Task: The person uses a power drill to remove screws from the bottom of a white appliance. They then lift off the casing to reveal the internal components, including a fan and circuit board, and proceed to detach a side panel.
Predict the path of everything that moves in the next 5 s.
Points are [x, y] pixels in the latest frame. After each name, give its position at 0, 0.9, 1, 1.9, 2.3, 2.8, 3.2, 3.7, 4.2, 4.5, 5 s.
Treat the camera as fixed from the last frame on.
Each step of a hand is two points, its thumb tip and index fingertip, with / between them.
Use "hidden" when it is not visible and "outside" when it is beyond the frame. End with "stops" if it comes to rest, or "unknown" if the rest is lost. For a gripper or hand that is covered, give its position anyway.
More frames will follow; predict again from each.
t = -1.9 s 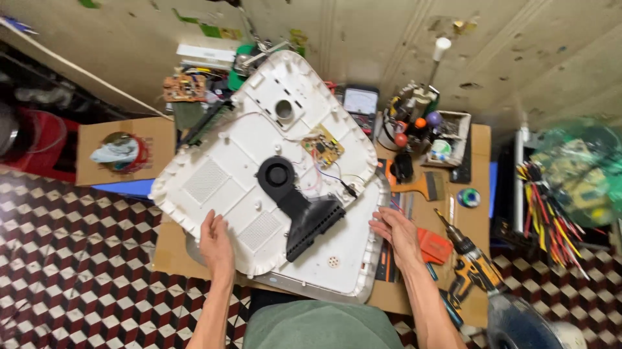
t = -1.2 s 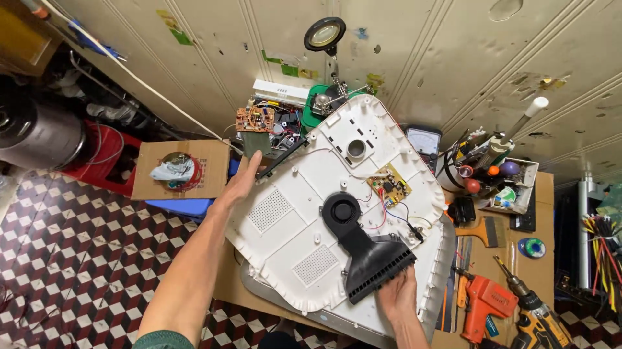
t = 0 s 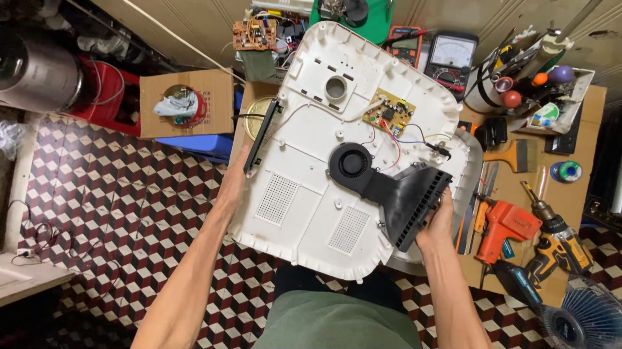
white appliance casing with fan and circuit board: [340, 158] [350, 193] [348, 192] [322, 177] [341, 191] [364, 195] [362, 197] [361, 198] [361, 198] [361, 198] [354, 196]
left hand: [245, 148]/[248, 153] [258, 204]/[275, 203] [256, 205]/[272, 204] [224, 186]/[239, 188] [253, 217]/[270, 215] [286, 234]/[302, 235] [288, 232]/[303, 235] [289, 222]/[300, 219] [266, 217]/[275, 208] [266, 192]/[275, 204] [274, 163]/[280, 156]
right hand: [447, 184]/[423, 183] [448, 172]/[426, 175] [451, 173]/[427, 175] [424, 191]/[401, 189] [443, 164]/[415, 173] [460, 144]/[440, 158] [501, 152]/[485, 149] [415, 256]/[420, 243] [335, 242]/[349, 226] [322, 242]/[343, 231] [307, 243]/[326, 240]

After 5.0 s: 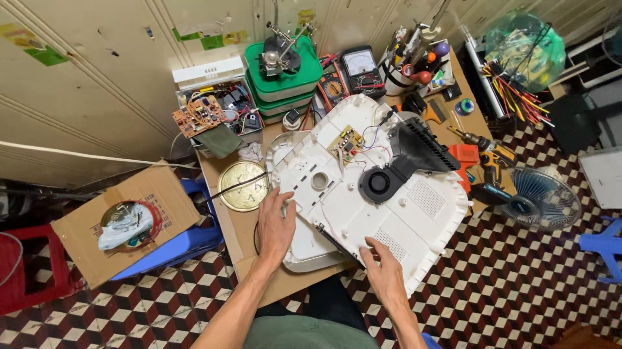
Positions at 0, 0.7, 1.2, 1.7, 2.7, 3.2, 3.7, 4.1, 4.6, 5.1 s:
orange-handled paint brush: [433, 111] [433, 111] [433, 111] [433, 111] [433, 111] [433, 111] [435, 105] [502, 135] [394, 246] [389, 258]
left hand: [293, 205]/[292, 196] [293, 191]/[288, 180] [336, 165]/[333, 162] [298, 148]/[297, 140] [291, 179]/[274, 165] [262, 204]/[243, 191] [274, 218]/[250, 218] [284, 207]/[261, 196] [289, 219]/[274, 187] [285, 224]/[277, 189]
right hand: [362, 250]/[367, 240] [354, 181]/[366, 163] [339, 178]/[344, 161] [335, 178]/[342, 153] [503, 143]/[515, 126] [420, 122]/[419, 133] [426, 120]/[423, 127] [513, 159]/[509, 150] [407, 251]/[405, 248] [395, 257]/[391, 253]

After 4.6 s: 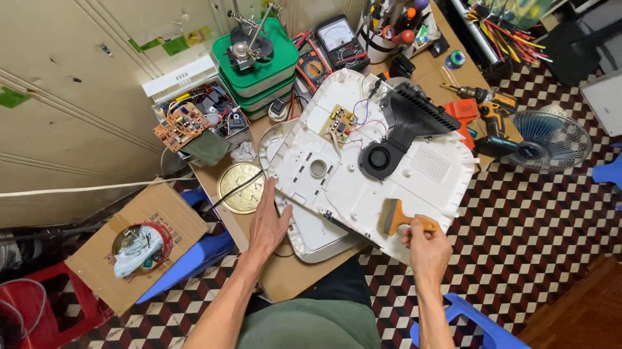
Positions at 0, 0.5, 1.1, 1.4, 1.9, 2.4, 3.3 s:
white appliance casing with fan and circuit board: [371, 165] [370, 167] [368, 168] [365, 172] [363, 173] [364, 171] [368, 178]
orange-handled paint brush: [400, 218] [396, 230] [425, 217] [403, 210] stops
left hand: [289, 208]/[269, 179] [287, 214]/[273, 180] [290, 205]/[286, 187] [336, 180]/[337, 169] [352, 157]/[354, 149] [354, 164]/[354, 155] [361, 144]/[361, 152]
right hand: [416, 222]/[414, 218] [404, 229]/[400, 226] [405, 229]/[411, 218] [371, 218]/[380, 212] [366, 220]/[376, 213] [366, 220]/[375, 213] [370, 223]/[378, 213]

